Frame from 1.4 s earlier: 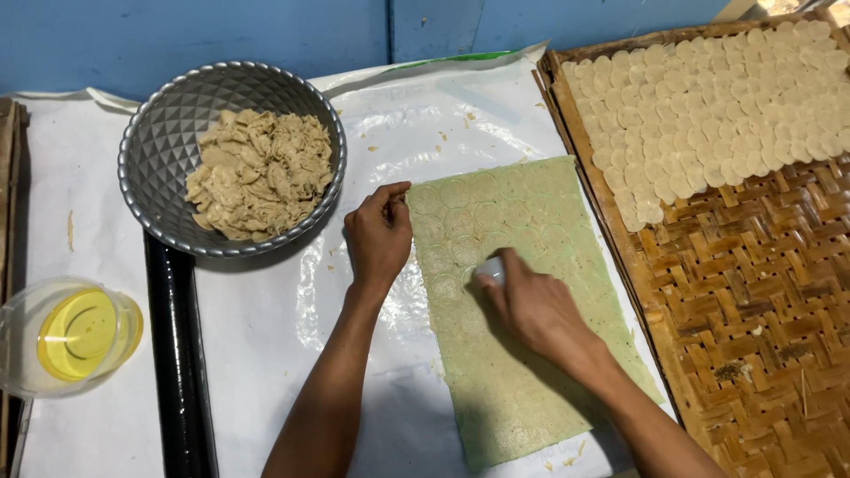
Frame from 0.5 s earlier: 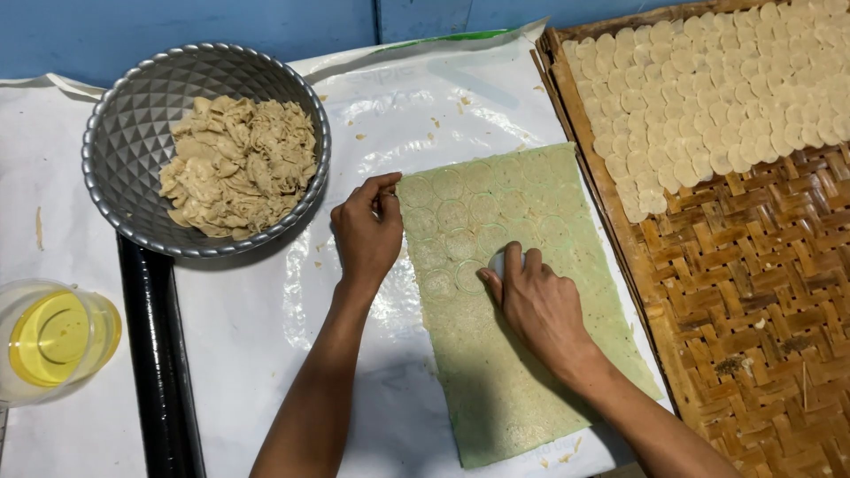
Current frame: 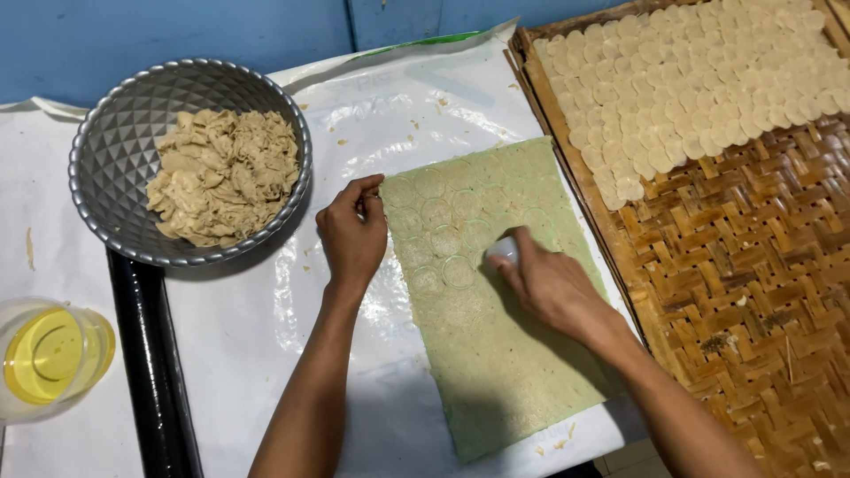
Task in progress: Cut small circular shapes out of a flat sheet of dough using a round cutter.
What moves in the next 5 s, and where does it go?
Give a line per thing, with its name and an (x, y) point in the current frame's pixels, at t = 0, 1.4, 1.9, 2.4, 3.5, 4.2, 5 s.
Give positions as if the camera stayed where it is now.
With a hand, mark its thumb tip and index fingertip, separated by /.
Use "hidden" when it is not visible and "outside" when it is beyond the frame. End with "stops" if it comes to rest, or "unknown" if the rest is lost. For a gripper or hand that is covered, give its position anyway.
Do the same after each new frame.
small white round cutter: (502, 252) (560, 252) (548, 250) (580, 206) (558, 219) (548, 258) (525, 445)
flat greenish dough sheet: (498, 289) (498, 289) (498, 289) (500, 300) (477, 308) stops
left hand: (370, 202)/(384, 182) (371, 202)/(385, 182) (369, 202)/(384, 182) (364, 202)/(377, 198) (347, 194)/(334, 174) (352, 190)/(345, 181) (368, 183)/(355, 198)
right hand: (500, 267)/(511, 250) (552, 262)/(567, 240) (543, 254)/(559, 241) (563, 208)/(580, 195) (547, 199)/(549, 192) (539, 267)/(564, 255) (518, 454)/(528, 426)

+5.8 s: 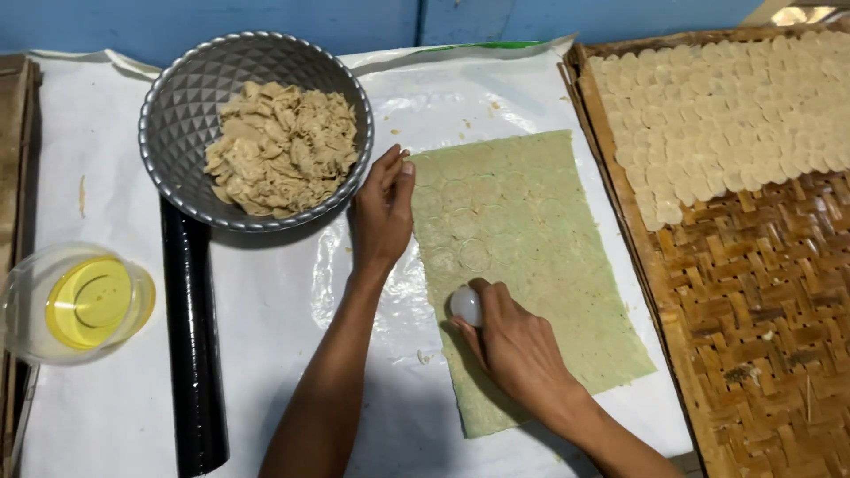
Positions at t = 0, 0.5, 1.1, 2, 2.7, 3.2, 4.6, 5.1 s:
small white round cutter: (466, 305) (442, 291) (475, 292) (462, 322) (481, 277) (497, 275) (515, 273) (509, 268)
right hand: (454, 320)/(478, 283) (429, 300)/(459, 277) (467, 302)/(486, 276) (446, 331)/(470, 311) (465, 286)/(483, 265) (485, 284)/(496, 262) (504, 280)/(520, 256) (497, 280)/(515, 259)

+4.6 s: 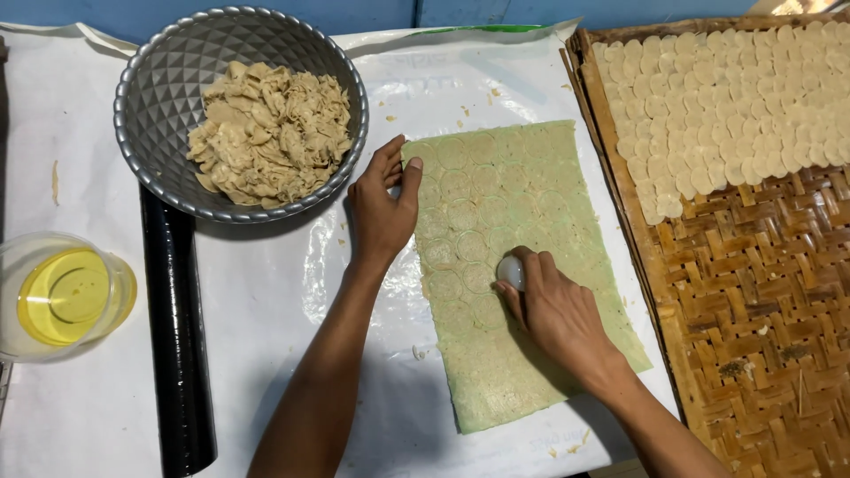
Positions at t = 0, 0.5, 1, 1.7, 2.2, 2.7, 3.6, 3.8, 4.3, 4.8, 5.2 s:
small white round cutter: (511, 272) (505, 267) (527, 303) (513, 301) (539, 264) (534, 261) (547, 297) (546, 295) (567, 259) (565, 258) (584, 293)
right hand: (500, 280)/(516, 255) (492, 278)/(511, 257) (516, 314)/(535, 284) (501, 308)/(523, 285) (534, 270)/(543, 249) (524, 265)/(541, 252) (540, 302)/(550, 284) (538, 301)/(554, 283) (562, 263)/(572, 249) (557, 263)/(574, 246) (577, 298)/(590, 282)

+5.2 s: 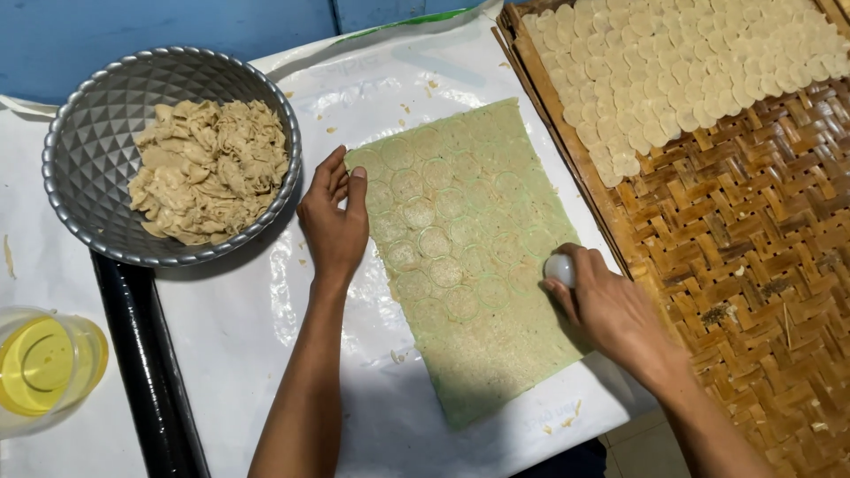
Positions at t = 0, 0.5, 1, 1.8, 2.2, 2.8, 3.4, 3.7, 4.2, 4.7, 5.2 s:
small white round cutter: (559, 270) (555, 271) (578, 240) (581, 356) (562, 353) (431, 313) (427, 309) (435, 305) (451, 341) (450, 341) (464, 298)
flat greenish dough sheet: (477, 255) (477, 255) (477, 255) (477, 255) (471, 241) (461, 216) stops
left hand: (358, 172)/(343, 149) (356, 174)/(341, 152) (358, 171)/(344, 149) (360, 172)/(341, 148) (366, 178)/(322, 137) (349, 176)/(311, 137) (353, 177)/(319, 138) stops
right hand: (552, 276)/(565, 257) (547, 277)/(561, 260) (573, 250)/(584, 229) (577, 360)/(588, 347) (561, 357)/(570, 341) (420, 332)/(441, 288) (414, 322)/(444, 282) (420, 317)/(443, 295) (440, 361)/(457, 314) (439, 355)/(461, 315) (456, 314)/(471, 273)

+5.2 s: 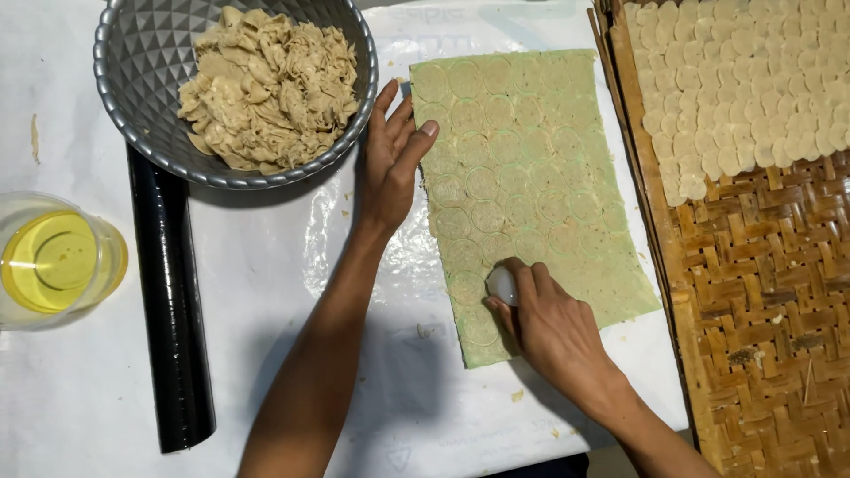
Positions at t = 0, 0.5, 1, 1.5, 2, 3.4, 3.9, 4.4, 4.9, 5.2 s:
small white round cutter: (501, 284) (497, 281) (522, 316) (509, 323) (545, 286) (547, 313) (539, 307) (539, 300) (580, 311) (583, 327)
left hand: (430, 133)/(397, 81) (428, 135)/(397, 84) (429, 134)/(399, 84) (429, 138)/(399, 86) (427, 136)/(398, 82) (426, 130)/(400, 79) (421, 130)/(396, 79) (424, 122)/(399, 71) (424, 120)/(399, 67) (416, 115)/(393, 70)
right hand: (490, 298)/(512, 261) (481, 287)/(512, 260) (507, 327)/(528, 295) (495, 335)/(517, 301) (532, 296)/(557, 267) (534, 326)/(552, 291) (524, 315)/(553, 288) (519, 309)/(554, 281) (569, 313)/(595, 306) (581, 328)/(596, 316)

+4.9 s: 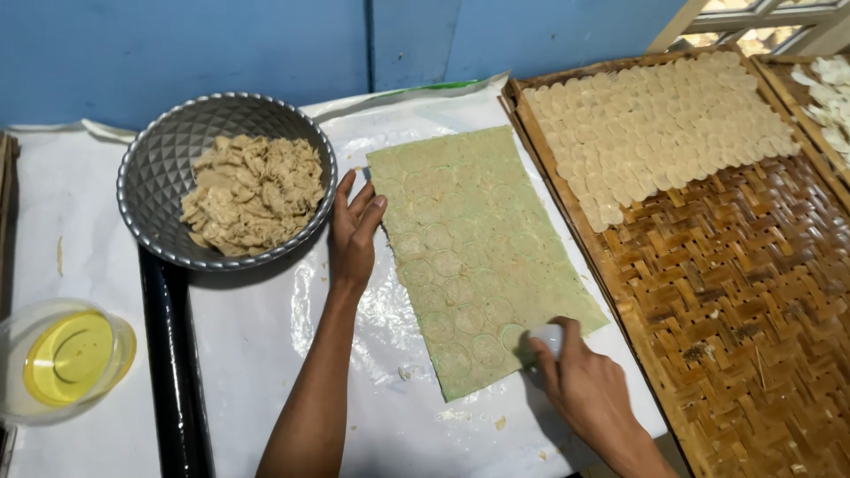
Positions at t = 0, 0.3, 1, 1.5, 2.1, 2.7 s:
small white round cutter: (546, 340) (553, 354) (512, 286) (509, 289) (534, 317) (527, 309)
flat greenish dough sheet: (477, 255) (475, 255) (460, 240) stops
left hand: (380, 206)/(355, 171) (373, 203)/(352, 174) (370, 199)/(341, 180) stops
right hand: (536, 343)/(559, 333) (550, 354)/(563, 342) (508, 295)/(514, 272) (505, 295)/(514, 276) (530, 324)/(534, 302) (514, 318)/(539, 299)

